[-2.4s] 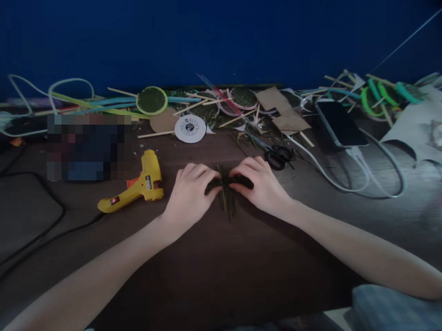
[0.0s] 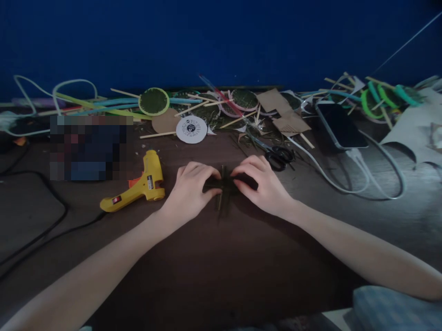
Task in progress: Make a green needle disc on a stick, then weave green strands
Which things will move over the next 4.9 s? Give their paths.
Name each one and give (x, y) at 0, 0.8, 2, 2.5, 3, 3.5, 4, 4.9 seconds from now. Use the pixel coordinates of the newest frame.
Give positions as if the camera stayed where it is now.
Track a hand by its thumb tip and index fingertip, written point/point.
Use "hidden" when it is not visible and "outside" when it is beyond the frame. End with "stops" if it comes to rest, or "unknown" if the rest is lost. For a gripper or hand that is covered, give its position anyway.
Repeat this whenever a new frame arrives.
left hand: (217, 189)/(217, 181) (219, 192)/(212, 173) (214, 187)/(213, 182) (214, 186)/(213, 183) (215, 186)/(215, 182) (215, 186)/(216, 183) (217, 185)/(221, 184) (216, 186)/(221, 184)
right hand: (236, 181)/(232, 179) (233, 190)/(226, 182) (227, 184)/(222, 181) (228, 184)/(223, 178) (228, 184)/(226, 181) (232, 181)/(232, 180) (234, 181)/(231, 182) (234, 182)/(231, 184)

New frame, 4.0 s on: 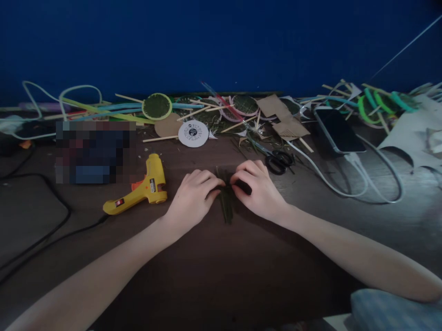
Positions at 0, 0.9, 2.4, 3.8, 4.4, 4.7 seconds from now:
right hand: (236, 184)/(232, 185) (235, 185)/(232, 187) (232, 184)/(232, 187) (229, 186)/(231, 191) (228, 187)/(228, 194) (233, 180)/(232, 186)

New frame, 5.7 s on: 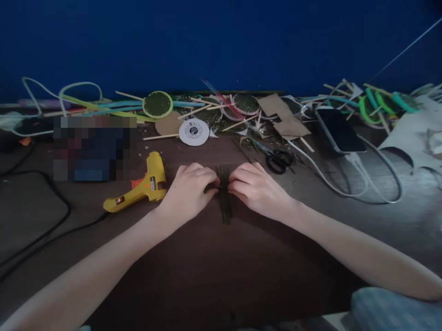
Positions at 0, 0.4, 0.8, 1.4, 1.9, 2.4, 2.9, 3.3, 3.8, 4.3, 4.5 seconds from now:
left hand: (215, 188)/(215, 187) (216, 188)/(215, 188) (214, 191)/(216, 188) (214, 190)/(216, 188) (214, 194)/(216, 188) (215, 195)/(216, 189) (215, 194)/(217, 190) (216, 194)/(217, 189) (218, 192)/(219, 191) (221, 195)/(220, 199) (219, 194)/(219, 200)
right hand: (229, 188)/(231, 193) (229, 189)/(231, 192) (228, 193)/(233, 194) (230, 190)/(234, 195) (235, 197)/(234, 194) (237, 193)/(235, 195) (238, 192)/(235, 195) (237, 193)/(235, 194) (235, 191)/(232, 191) (230, 193)/(233, 198) (230, 194)/(233, 198)

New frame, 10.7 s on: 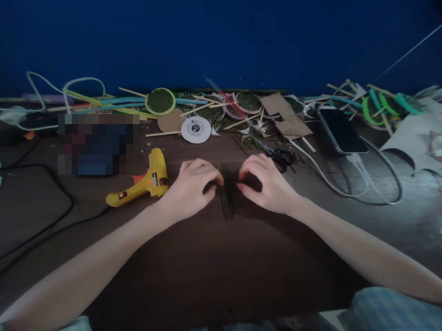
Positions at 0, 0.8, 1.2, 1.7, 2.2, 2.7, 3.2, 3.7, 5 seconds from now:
left hand: (212, 186)/(220, 188) (215, 190)/(216, 187) (218, 186)/(217, 182) (212, 187)/(213, 175) (217, 187)/(214, 180) (217, 186)/(213, 183) (217, 186)/(214, 184) (218, 186)/(219, 182) (219, 186)/(220, 182)
right hand: (239, 185)/(241, 184) (242, 187)/(234, 190) (240, 190)/(231, 192) (241, 189)/(234, 192) (232, 186)/(231, 180) (237, 174)/(238, 178) (233, 178)/(241, 181) (231, 184)/(231, 182) (232, 185)/(234, 183)

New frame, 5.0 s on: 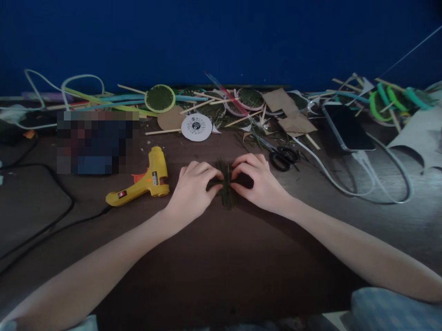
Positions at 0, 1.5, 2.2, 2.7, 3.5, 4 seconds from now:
right hand: (233, 183)/(235, 181) (234, 187)/(229, 190) (234, 187)/(229, 191) (235, 188)/(229, 192) (225, 192)/(227, 182) (223, 197)/(225, 182)

